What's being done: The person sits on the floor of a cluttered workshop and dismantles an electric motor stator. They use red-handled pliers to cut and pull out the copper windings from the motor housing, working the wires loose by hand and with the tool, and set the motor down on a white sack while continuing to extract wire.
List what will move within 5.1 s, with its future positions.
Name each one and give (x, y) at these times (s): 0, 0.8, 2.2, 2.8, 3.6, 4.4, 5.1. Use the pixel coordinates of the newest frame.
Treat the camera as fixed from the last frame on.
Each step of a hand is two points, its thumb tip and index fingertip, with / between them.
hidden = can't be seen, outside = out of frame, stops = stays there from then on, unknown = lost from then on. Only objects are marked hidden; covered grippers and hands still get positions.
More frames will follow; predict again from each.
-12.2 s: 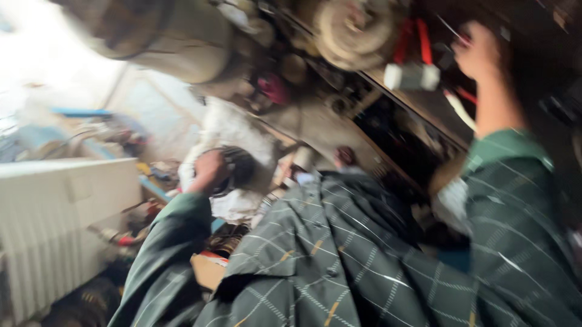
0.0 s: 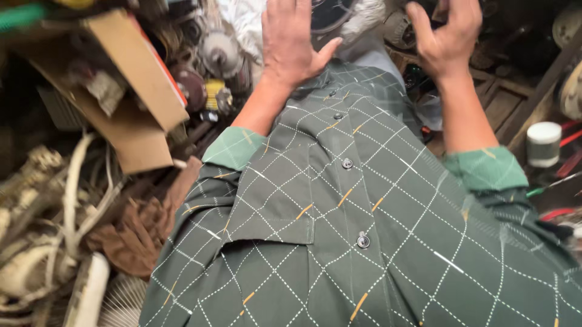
dark round motor stator: (329, 13) outside outside outside outside outside outside
red-handled pliers: (569, 147) (569, 147) outside (500, 102) (356, 33) (353, 31) (345, 25)
left hand: (332, 38)/outside (314, 15)/outside outside outside outside (326, 12)/(322, 2) (333, 16)/outside
right hand: (426, 27)/(437, 17) (504, 172)/(514, 178) (549, 148)/(571, 148) (457, 109)/(467, 111) (358, 57)/(349, 50) (367, 73)/(345, 49) (377, 51)/(349, 38)

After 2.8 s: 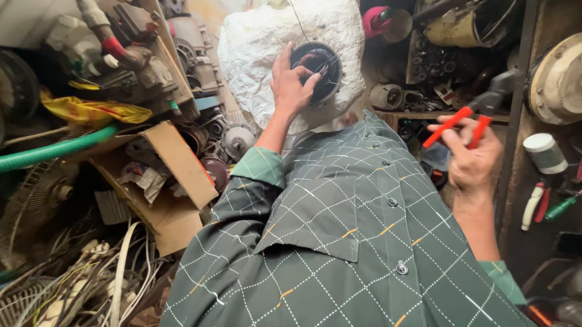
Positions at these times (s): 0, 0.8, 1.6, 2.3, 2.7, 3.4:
dark round motor stator: (316, 72) (318, 78) (318, 78) (327, 78) (327, 77) (326, 85)
red-handled pliers: (475, 113) (343, 93) (341, 91) (333, 88) (340, 91) (335, 101)
left hand: (318, 77)/(312, 77) (313, 80)/(311, 78) (318, 88)/(314, 82) (324, 90)/(314, 80) (321, 91)/(314, 81) (314, 94)/(307, 89)
right hand: (447, 132)/(456, 131) (351, 112)/(342, 110) (361, 121)/(339, 109) (364, 102)/(340, 100) (355, 104)/(345, 108) (336, 111)/(340, 129)

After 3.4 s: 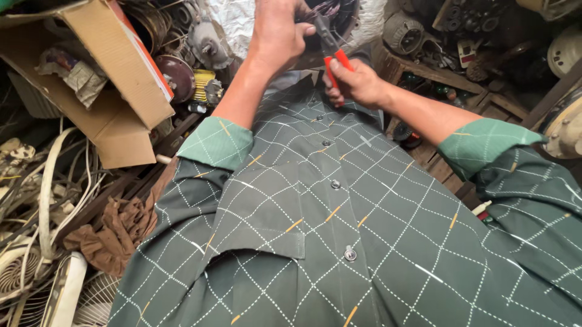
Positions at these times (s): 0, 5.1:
red-handled pliers: (333, 53) (399, 48)
left hand: (310, 27)/(304, 17) (321, 12)/(314, 7)
right hand: (332, 60)/(330, 83) (385, 67)/(386, 62)

